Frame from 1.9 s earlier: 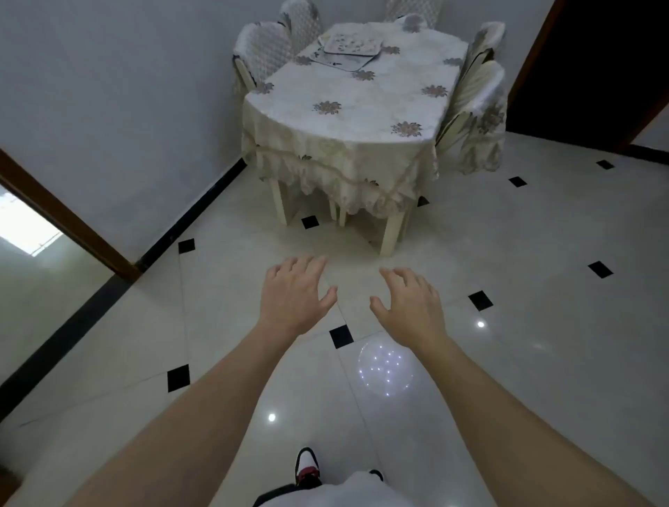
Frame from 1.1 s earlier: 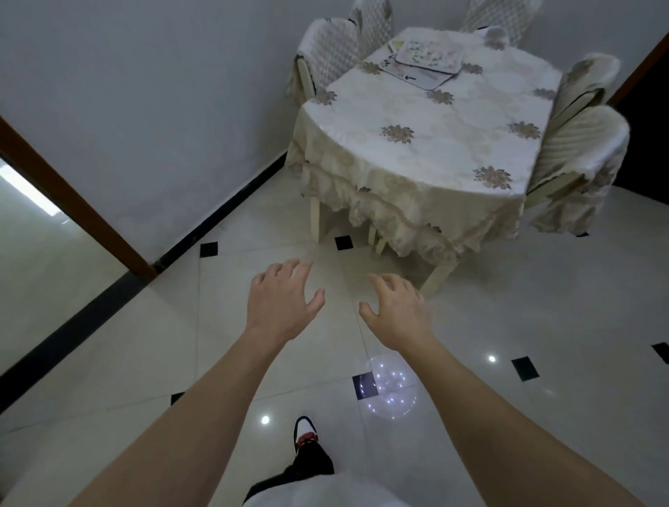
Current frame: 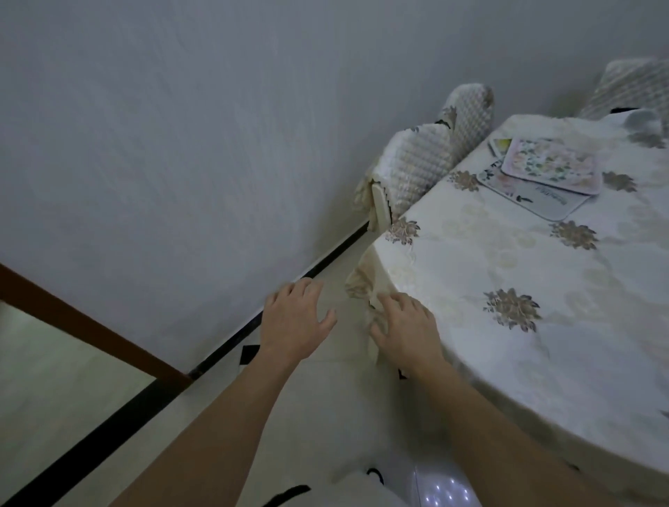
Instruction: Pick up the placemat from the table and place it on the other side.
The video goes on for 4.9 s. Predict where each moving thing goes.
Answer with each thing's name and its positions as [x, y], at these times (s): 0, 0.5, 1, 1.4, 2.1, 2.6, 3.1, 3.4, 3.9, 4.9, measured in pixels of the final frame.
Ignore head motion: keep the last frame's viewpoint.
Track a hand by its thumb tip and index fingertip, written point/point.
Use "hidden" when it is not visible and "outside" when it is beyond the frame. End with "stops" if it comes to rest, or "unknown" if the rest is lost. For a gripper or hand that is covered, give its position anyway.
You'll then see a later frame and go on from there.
pink-bordered floral placemat: [552, 164] [552, 164] [552, 164] [552, 164] [552, 164] [552, 164] [552, 164] [547, 164] [548, 167] [502, 174]
left hand: [331, 312]/[317, 289] [314, 226]/[305, 215] [299, 149]/[296, 142] [330, 124]/[329, 117] [432, 101]/[439, 96] [491, 131]/[503, 133] [531, 138]/[543, 137] [546, 142]/[558, 139] [561, 139]/[563, 144] [532, 142]/[522, 148]
right hand: [375, 324]/[382, 302] [350, 234]/[355, 220] [329, 152]/[336, 141] [352, 127]/[361, 118] [447, 114]/[461, 113] [493, 150]/[511, 155] [524, 156]/[541, 165] [536, 165]/[545, 178] [554, 169]/[554, 178] [496, 183]/[484, 178]

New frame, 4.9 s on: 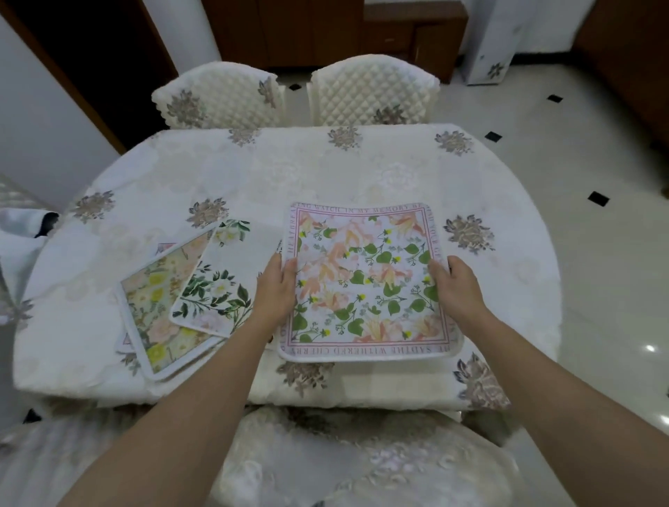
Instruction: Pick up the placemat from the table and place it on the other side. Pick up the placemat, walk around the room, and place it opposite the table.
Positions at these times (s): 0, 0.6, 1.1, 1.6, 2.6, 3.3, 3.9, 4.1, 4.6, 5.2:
pink-bordered floral placemat: [365, 280] [388, 318] [378, 314] [377, 316] [378, 322] stops
left hand: [292, 260]/[291, 276] [326, 297]/[329, 307] [318, 295]/[318, 309] [316, 299]/[313, 313] [317, 314]/[309, 305] [363, 323]/[354, 293] [339, 310]/[325, 284] [315, 300]/[299, 276] [223, 299]/[206, 284] [204, 275]/[189, 261]
right hand: [433, 261]/[440, 277] [446, 300]/[453, 315] [434, 302]/[434, 317] [433, 307]/[438, 320] [430, 318]/[444, 319] [377, 327]/[390, 299] [401, 313]/[415, 289] [397, 300]/[407, 273] [316, 281]/[323, 251] [289, 295]/[307, 285]

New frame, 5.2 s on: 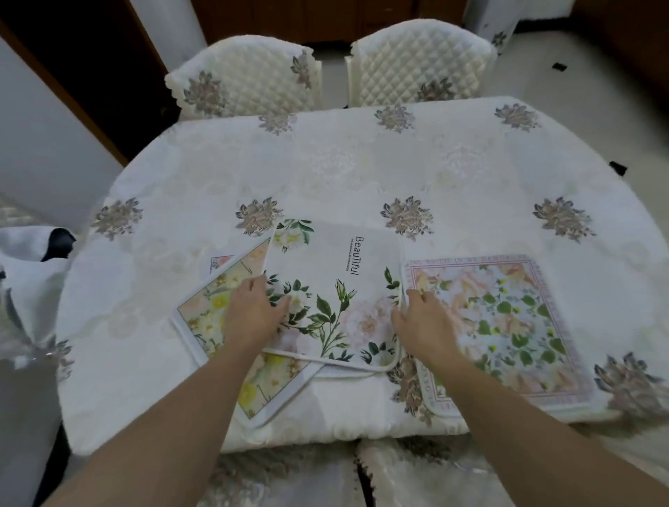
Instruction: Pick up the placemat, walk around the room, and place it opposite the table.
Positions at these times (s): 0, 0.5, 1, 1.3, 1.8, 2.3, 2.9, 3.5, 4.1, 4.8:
white 'Beautiful' floral placemat: [329, 293] [328, 293] [324, 292] [368, 278] [623, 319] outside outside outside outside outside
left hand: [288, 293]/[261, 277] [276, 276]/[259, 270] [257, 268]/[257, 277] [284, 245]/[282, 259] [526, 246]/[511, 260] outside outside outside outside outside
right hand: [398, 309]/[410, 294] [393, 299]/[402, 303] [388, 268]/[382, 275] [454, 254]/[448, 259] outside outside outside outside outside outside

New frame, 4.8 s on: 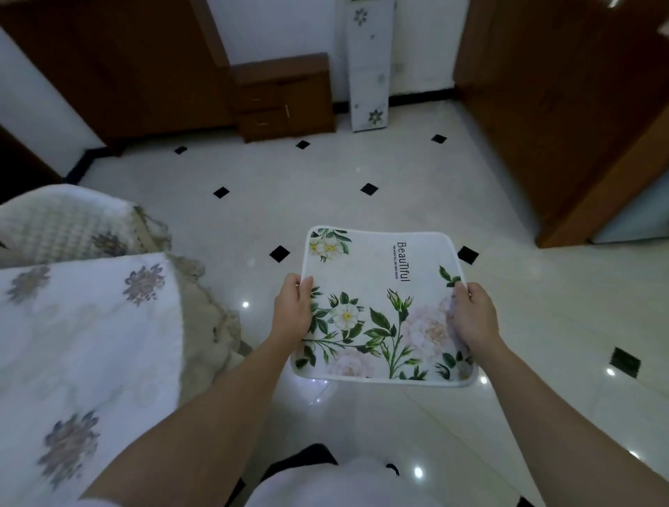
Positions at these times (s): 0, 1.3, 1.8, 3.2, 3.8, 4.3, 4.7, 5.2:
white 'Beautiful' floral placemat: [383, 304] [265, 129] [220, 100] outside outside outside [16, 301] [37, 313]
left hand: [307, 279]/[307, 293] [216, 122]/[219, 133] [174, 93]/[179, 103] outside outside [4, 261]/[21, 257] [47, 301]/[59, 294] [66, 311]/[76, 303]
right hand: [460, 285]/[452, 298] [298, 101]/[299, 112] [244, 74]/[247, 84] outside outside outside outside outside

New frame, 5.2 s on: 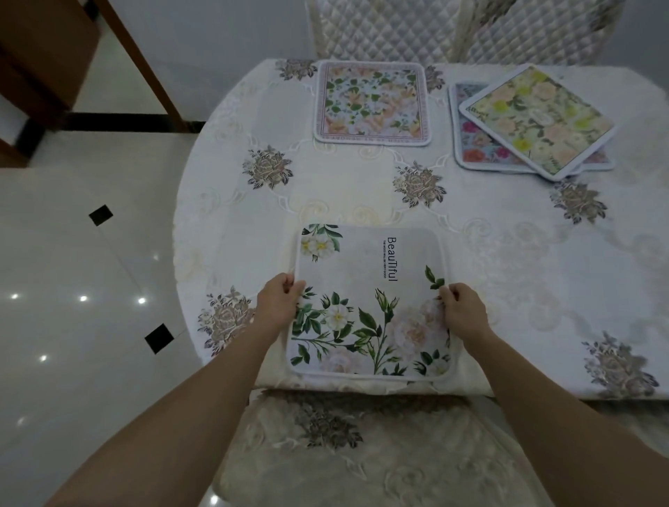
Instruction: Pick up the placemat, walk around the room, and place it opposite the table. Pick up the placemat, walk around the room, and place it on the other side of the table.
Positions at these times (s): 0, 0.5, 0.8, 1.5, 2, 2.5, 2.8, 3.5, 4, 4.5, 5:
left hand: [302, 283]/[296, 295] [300, 288]/[296, 302] [301, 287]/[297, 297] [347, 286]/[337, 265] [348, 297]/[336, 263] [365, 284]/[345, 245] [397, 282]/[380, 235] [373, 326]/[352, 275] [123, 460]/[76, 415] outside outside
right hand: [445, 289]/[441, 298] [444, 290]/[440, 300] [446, 292]/[442, 303] [410, 289]/[413, 273] [403, 299]/[422, 267] [446, 291]/[455, 262] [480, 291]/[491, 254] [428, 330]/[433, 282] [203, 403]/[188, 350] outside outside

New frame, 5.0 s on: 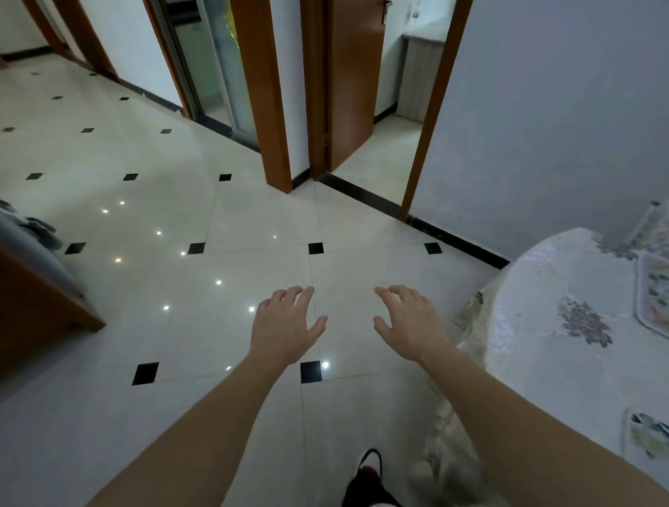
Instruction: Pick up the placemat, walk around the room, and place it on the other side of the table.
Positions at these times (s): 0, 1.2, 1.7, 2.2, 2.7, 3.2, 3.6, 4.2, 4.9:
left hand: [322, 318]/[307, 293] [465, 150]/[463, 141] [511, 125]/[512, 122] [584, 132]/[589, 131] outside outside outside outside outside
right hand: [377, 316]/[380, 288] [486, 166]/[497, 158] [530, 138]/[544, 134] [598, 145]/[616, 144] outside outside outside outside outside

